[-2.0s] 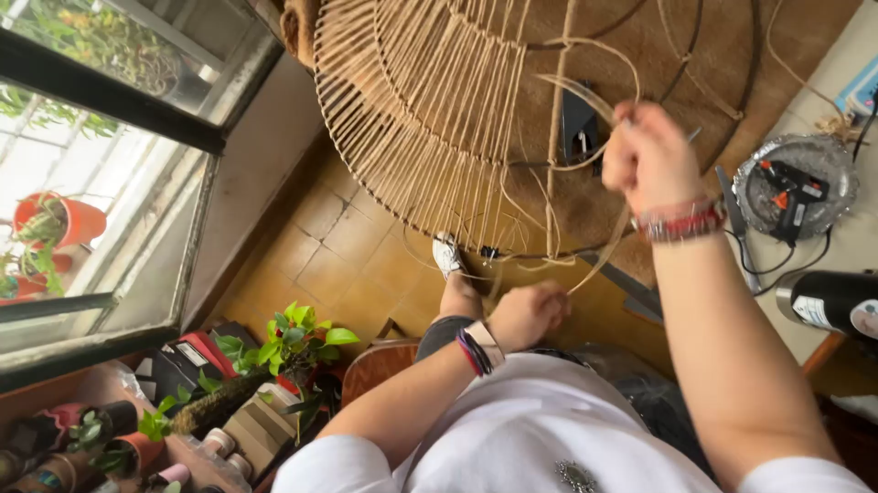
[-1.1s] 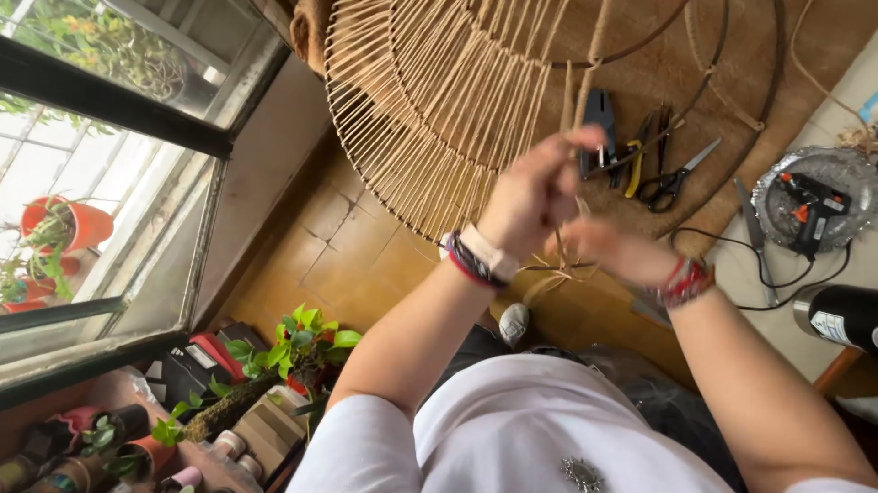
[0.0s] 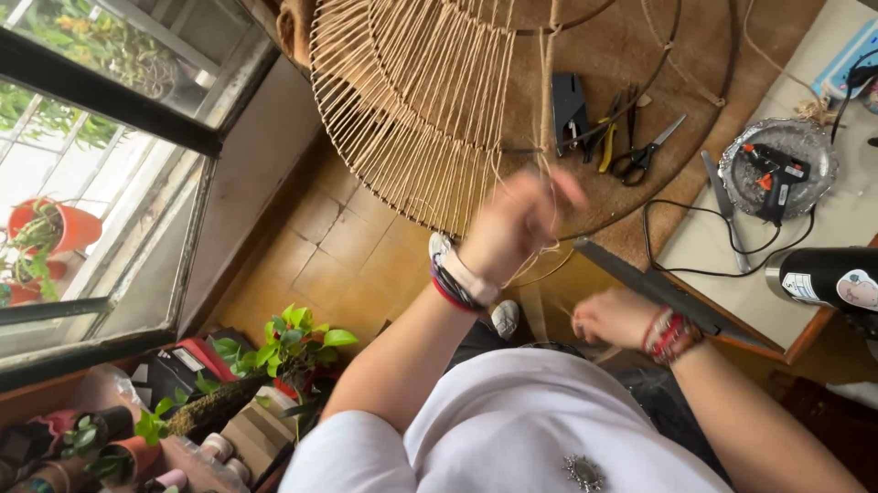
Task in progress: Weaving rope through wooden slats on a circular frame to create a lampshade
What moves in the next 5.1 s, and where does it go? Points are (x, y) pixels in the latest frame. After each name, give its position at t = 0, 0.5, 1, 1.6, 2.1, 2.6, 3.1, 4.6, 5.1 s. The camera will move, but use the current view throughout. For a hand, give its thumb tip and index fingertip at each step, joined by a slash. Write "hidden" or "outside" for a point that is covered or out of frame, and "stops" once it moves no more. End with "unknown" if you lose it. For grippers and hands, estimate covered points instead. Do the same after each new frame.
tan jute rope: (538, 267) (583, 222) (629, 236) (593, 233) (553, 263) (576, 251) (582, 234) (543, 257) (552, 270)
left hand: (536, 177)/(572, 184) (567, 245)/(583, 293) (559, 226)/(582, 204) (565, 281)/(580, 280) (554, 240)/(573, 222) (533, 194)/(561, 171) (557, 275)/(578, 274) (512, 184)/(534, 164) (537, 203)/(565, 190)
right hand: (571, 308)/(564, 319) (573, 324)/(554, 320) (583, 286)/(571, 250) (597, 264)/(578, 268) (583, 309)/(582, 318) (575, 318)/(569, 333) (598, 257)/(576, 258) (569, 303)/(564, 315) (585, 304)/(575, 309)

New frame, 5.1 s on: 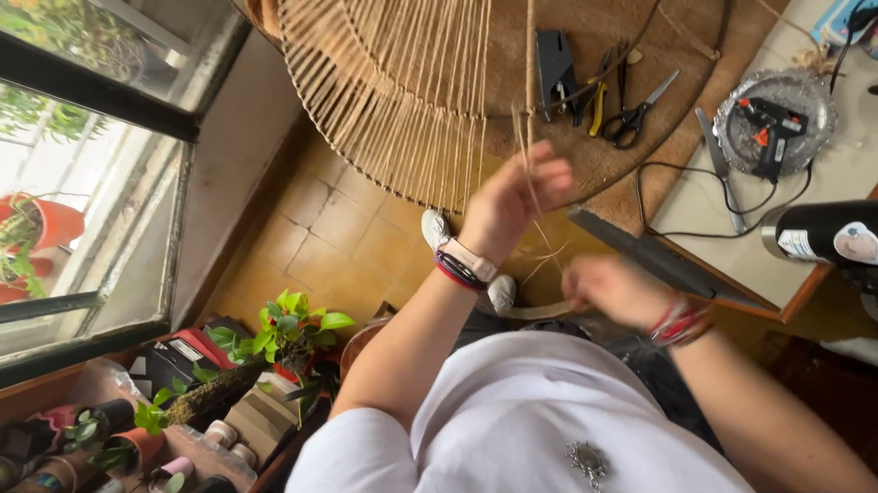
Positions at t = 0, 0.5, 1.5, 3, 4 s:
tan jute rope: (543, 240) (544, 251) (547, 257) (563, 274) (608, 277)
left hand: (526, 170)/(555, 155) (516, 178)/(542, 161) (527, 195)/(550, 185) (532, 267)/(539, 269) (536, 272)/(529, 266)
right hand: (578, 273)/(568, 279) (584, 310)/(569, 312) (560, 300)/(549, 308) (602, 245)/(592, 245) (637, 204)/(610, 226)

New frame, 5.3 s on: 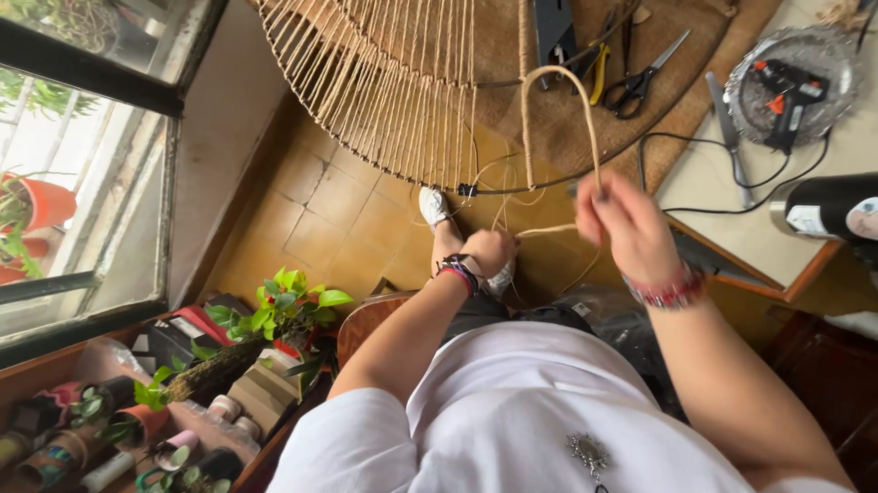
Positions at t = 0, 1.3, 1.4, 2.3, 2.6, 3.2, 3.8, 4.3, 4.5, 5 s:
tan jute rope: (562, 229) (521, 252) (592, 208) (557, 214) (522, 244) (567, 216) (589, 193) (540, 278) (565, 229) (557, 204)
left hand: (515, 246)/(510, 245) (525, 179)/(552, 168) (545, 240)/(554, 248) (537, 253)/(549, 253) (510, 199)/(541, 193) (545, 238)/(561, 242) (529, 249)/(537, 251) (526, 250)/(542, 224) (527, 235)/(548, 236) (522, 253)/(528, 261)
right hand: (591, 201)/(573, 204) (576, 256)/(568, 256) (609, 219)/(584, 207) (582, 234)/(560, 250) (558, 280)/(547, 284) (577, 248)/(557, 240) (606, 224)/(565, 229) (570, 263)/(560, 264) (576, 258)/(553, 255) (564, 251)/(548, 213)

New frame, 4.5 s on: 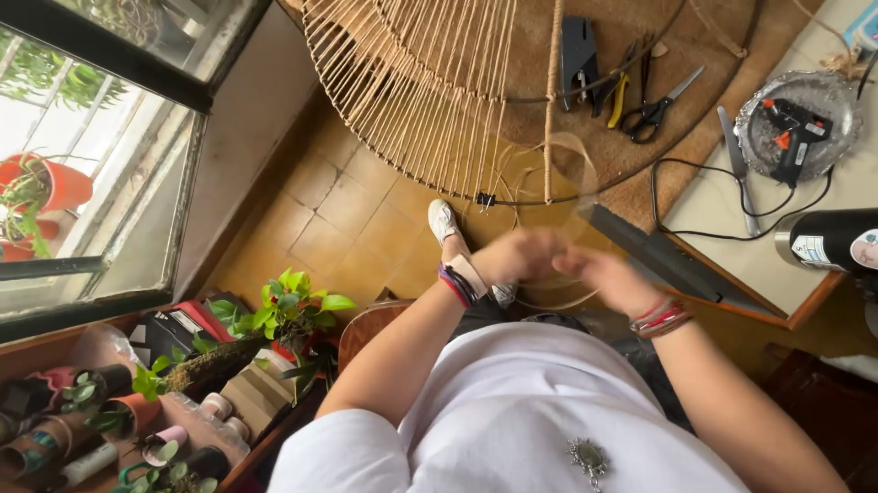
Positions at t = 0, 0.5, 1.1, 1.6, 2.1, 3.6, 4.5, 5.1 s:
tan jute rope: (576, 233) (569, 211) (535, 228) (504, 120) (507, 80) (514, 126) (527, 191) (529, 211)
small black binder clip: (486, 200) (486, 200) (486, 200) (486, 200) hidden (622, 116) stops
left hand: (540, 236)/(559, 239) (531, 257)/(536, 266) (518, 240)/(522, 225) (507, 94)/(512, 88) (517, 83)/(515, 92) (504, 22)/(497, 47) (507, 207)/(504, 215) (527, 217)/(522, 224)
right hand: (585, 262)/(563, 258) (575, 253)/(561, 217) (558, 226)/(549, 218) (506, 125)/(498, 127) (515, 129)/(509, 128) (613, 133)/(621, 142) (544, 151)/(554, 158) (536, 264)/(536, 271)

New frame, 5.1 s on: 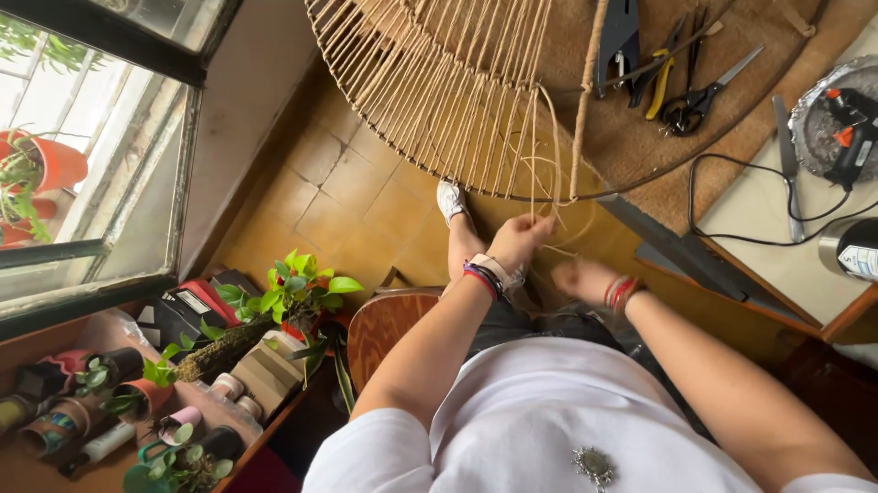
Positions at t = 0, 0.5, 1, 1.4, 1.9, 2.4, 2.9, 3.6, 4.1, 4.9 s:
tan jute rope: (554, 219) (551, 207) (553, 214) (542, 221) (547, 226) (553, 239) (543, 234) (579, 239) (573, 248) (564, 252)
left hand: (552, 227)/(546, 233) (551, 230)/(552, 240) (553, 233)/(558, 236) (538, 230)/(546, 230) (544, 234)/(539, 237) (558, 229)/(568, 240) (561, 235)/(568, 240) (548, 252)/(519, 244) (538, 252)/(514, 237) (539, 244)/(525, 237)
right hand: (559, 277)/(559, 284) (557, 296)/(566, 304) (568, 306)/(570, 316) (570, 283)/(569, 296) (566, 273)/(561, 284) (571, 298)/(562, 305) (564, 289)/(566, 297) (593, 220)/(568, 210) (586, 225)/(564, 224) (577, 235)/(564, 224)

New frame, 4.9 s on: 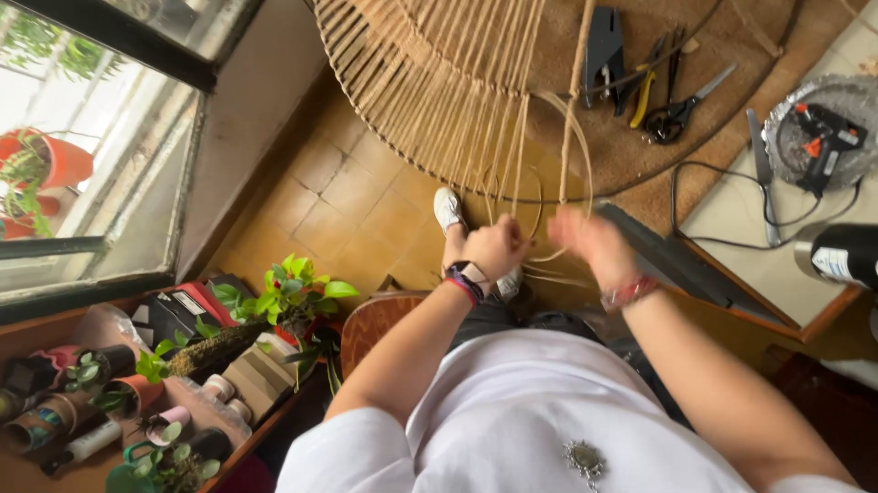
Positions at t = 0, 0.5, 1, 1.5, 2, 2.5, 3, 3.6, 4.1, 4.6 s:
tan jute rope: (551, 251) (543, 252) (525, 206) (525, 207) (517, 195) (536, 233) (517, 237) (528, 251) (521, 236) (509, 252)
left hand: (528, 242)/(515, 237) (529, 244)/(514, 237) (515, 211)/(518, 206) (514, 207)/(518, 206) (514, 172)/(509, 178) (517, 214)/(539, 217) (513, 215)/(525, 239) (518, 244)/(507, 248) (515, 243)/(498, 238) (512, 236)/(499, 234)
right hand: (563, 233)/(551, 224) (573, 208)/(548, 200) (573, 300)/(566, 269) (570, 249)/(564, 228) (517, 191)/(518, 193) (548, 232)/(540, 242) (538, 284)/(538, 282) (531, 259)/(529, 252) (529, 257)/(520, 262) (537, 253)/(523, 244)

